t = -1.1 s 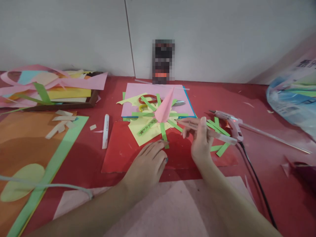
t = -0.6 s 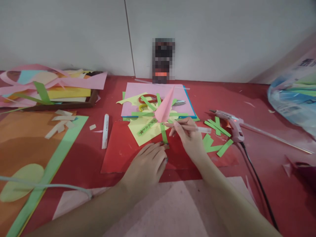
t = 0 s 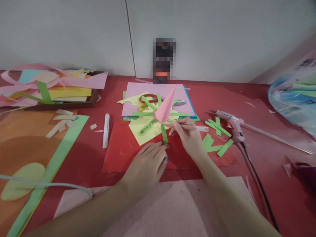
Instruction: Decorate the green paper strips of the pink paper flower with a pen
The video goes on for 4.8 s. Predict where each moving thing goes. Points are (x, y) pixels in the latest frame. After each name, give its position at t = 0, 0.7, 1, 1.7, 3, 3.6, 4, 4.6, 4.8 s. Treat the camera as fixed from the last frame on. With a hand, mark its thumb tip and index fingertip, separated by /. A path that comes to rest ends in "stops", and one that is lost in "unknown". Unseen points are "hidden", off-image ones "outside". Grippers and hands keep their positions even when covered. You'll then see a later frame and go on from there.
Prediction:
right hand: (174, 122)/(177, 126) (173, 123)/(176, 127) (175, 122)/(179, 128) (174, 124)/(176, 129) (174, 124)/(178, 132) (175, 124)/(180, 132) stops

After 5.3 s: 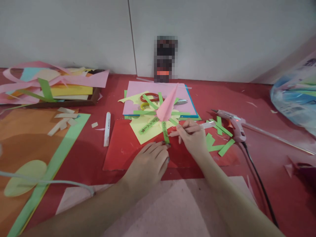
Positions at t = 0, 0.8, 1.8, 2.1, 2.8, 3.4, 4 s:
pink pen with clear cap: (191, 130) (192, 132) (191, 133) (193, 132) (195, 136) (197, 140) (195, 141)
right hand: (176, 125)/(184, 133) (175, 125)/(183, 136) (175, 128)/(184, 137) (175, 129)/(184, 138) (177, 128)/(182, 140) (174, 134)/(182, 142) (171, 136)/(180, 144)

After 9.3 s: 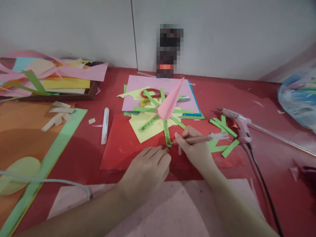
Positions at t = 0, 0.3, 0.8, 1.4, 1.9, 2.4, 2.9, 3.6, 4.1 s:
pink pen with clear cap: (199, 140) (200, 139) (201, 139) (201, 140) (201, 139) (199, 140) (226, 134) (222, 136) (220, 136)
left hand: (166, 161)/(166, 164) (165, 162)/(166, 165) (166, 161)/(167, 164) (166, 161)/(167, 164) (165, 161)/(167, 163) (166, 161)/(167, 165) (169, 166)/(174, 169) (178, 175)/(181, 175) (165, 153)/(167, 158)
right hand: (176, 134)/(185, 143) (176, 134)/(186, 142) (177, 133)/(186, 142) (176, 133)/(186, 142) (177, 132)/(186, 142) (174, 134)/(185, 144) (203, 120)/(203, 126) (207, 118)/(203, 119) (205, 119)/(201, 120)

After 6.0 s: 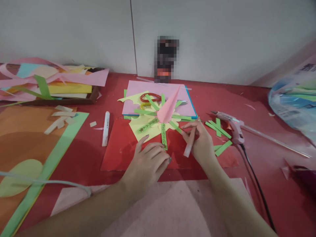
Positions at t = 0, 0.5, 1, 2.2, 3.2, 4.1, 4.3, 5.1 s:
pink pen with clear cap: (191, 140) (199, 144) (205, 144) (204, 150) hidden (199, 139) (198, 139) (204, 139)
left hand: (168, 158)/(169, 162) (168, 159)/(169, 163) (170, 160)/(174, 161) (165, 154)/(166, 140) (163, 153)/(164, 138) stops

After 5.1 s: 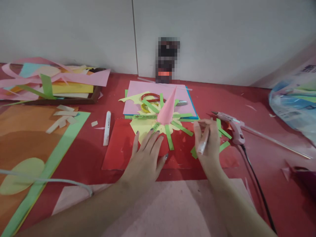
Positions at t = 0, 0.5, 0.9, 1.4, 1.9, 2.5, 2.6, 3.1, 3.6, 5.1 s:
pink pen with clear cap: (204, 139) (204, 139) (198, 133) (196, 136) stops
left hand: (165, 154)/(165, 138) (172, 167)/(175, 148) (173, 168)/(175, 148) (172, 167)/(175, 149) (170, 160)/(172, 152) (174, 169)/(176, 150) (174, 167)/(175, 149) (174, 166)/(175, 151) (174, 166)/(174, 150) (171, 164)/(174, 151)
right hand: (195, 124)/(197, 123) (184, 128)/(186, 129) (186, 126)/(183, 129) (185, 128)/(178, 128) stops

